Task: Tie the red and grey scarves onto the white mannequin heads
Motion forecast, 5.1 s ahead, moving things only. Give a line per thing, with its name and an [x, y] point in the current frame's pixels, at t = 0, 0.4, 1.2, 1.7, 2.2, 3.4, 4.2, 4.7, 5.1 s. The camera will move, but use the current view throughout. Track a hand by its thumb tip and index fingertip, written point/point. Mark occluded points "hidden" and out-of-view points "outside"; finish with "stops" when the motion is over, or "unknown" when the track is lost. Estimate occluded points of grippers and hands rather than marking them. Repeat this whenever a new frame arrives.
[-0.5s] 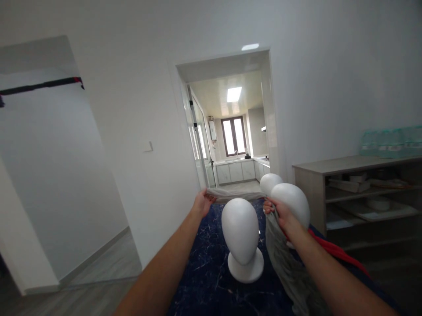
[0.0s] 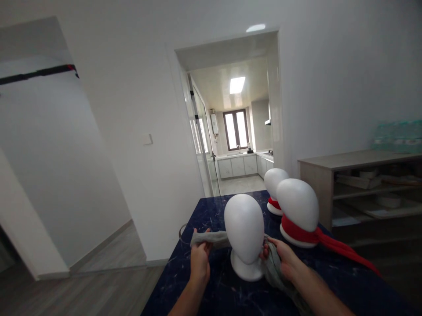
grey scarf: [274, 270] [276, 278] [303, 284] [301, 285] [302, 288] [286, 277] [263, 275] [272, 275] [279, 275]
left hand: [209, 240]/[199, 228] [233, 272]/[237, 274] [258, 276]/[264, 277] [254, 275]/[260, 271] [252, 268]/[254, 259] [253, 272]/[249, 255] unknown
right hand: [264, 240]/[268, 243] [263, 244]/[264, 250] [261, 266]/[262, 267] [250, 276]/[249, 270] [266, 267]/[263, 263] [268, 288]/[257, 284] [266, 272]/[259, 272] [281, 273]/[275, 265] [300, 266]/[303, 283]

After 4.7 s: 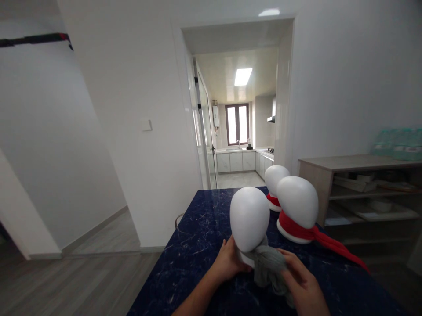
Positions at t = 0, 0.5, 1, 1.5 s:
grey scarf: [269, 267] [276, 267] [281, 271] [269, 266]
right hand: [278, 266]/[272, 258] [298, 260]/[299, 276] [303, 280]/[306, 283] [277, 282]/[273, 265]

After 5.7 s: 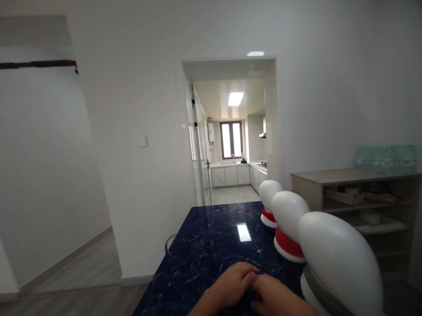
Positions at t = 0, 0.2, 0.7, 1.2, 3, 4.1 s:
white mannequin head: [339, 263] [339, 263] [339, 263] [339, 263] [276, 250] [224, 218]
left hand: [253, 276]/[260, 270] [246, 271]/[243, 251] [257, 290]/[259, 270] [251, 277]/[258, 269] [231, 250]/[235, 246] [220, 258]/[217, 241]
right hand: [250, 294]/[240, 280] [238, 282]/[229, 260] [235, 290]/[226, 269] [236, 293]/[227, 268] [265, 241]/[278, 210] [243, 221]/[241, 216]

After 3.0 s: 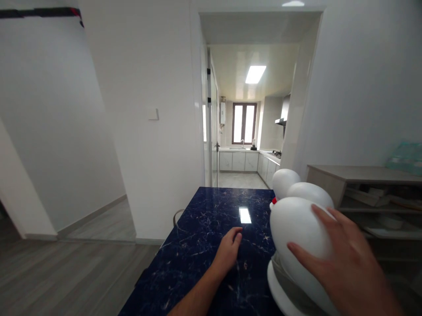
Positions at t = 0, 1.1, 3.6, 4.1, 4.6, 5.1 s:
grey scarf: [289, 285] [289, 285] [328, 275] [284, 287] [244, 288] [245, 290]
white mannequin head: [301, 246] [234, 201] stops
left hand: [240, 233]/[243, 230] [226, 237]/[224, 221] [235, 275]/[244, 277] [206, 278]/[208, 253] [218, 239]/[218, 234] [217, 312]/[230, 276]
right hand: [287, 233]/[307, 202] [253, 207]/[251, 202] [365, 211]/[350, 186] [303, 225]/[288, 213] [221, 254]/[217, 227] [302, 308]/[273, 293]

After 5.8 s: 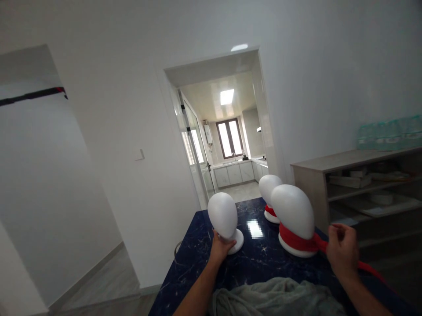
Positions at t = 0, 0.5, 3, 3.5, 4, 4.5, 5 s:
white mannequin head: [224, 220] [205, 208] [191, 212] stops
white mannequin head: [294, 218] [294, 218] hidden [230, 222] stops
long red scarf: [313, 243] [313, 243] [255, 251] [300, 280] [331, 274] [290, 280] [269, 287]
left hand: [235, 241]/[220, 225] [215, 222]/[201, 220] unknown
right hand: [329, 225]/[333, 224] [324, 226]/[328, 227] [265, 255]/[265, 253] [363, 285]/[348, 265] unknown

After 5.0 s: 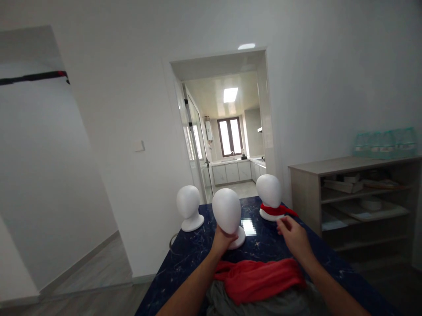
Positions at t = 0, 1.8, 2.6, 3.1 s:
white mannequin head: [228, 216] hidden [174, 230] [174, 230]
right hand: [279, 223]/[277, 227] [292, 234]/[294, 233] [290, 218]/[286, 209] [274, 215]/[275, 211]

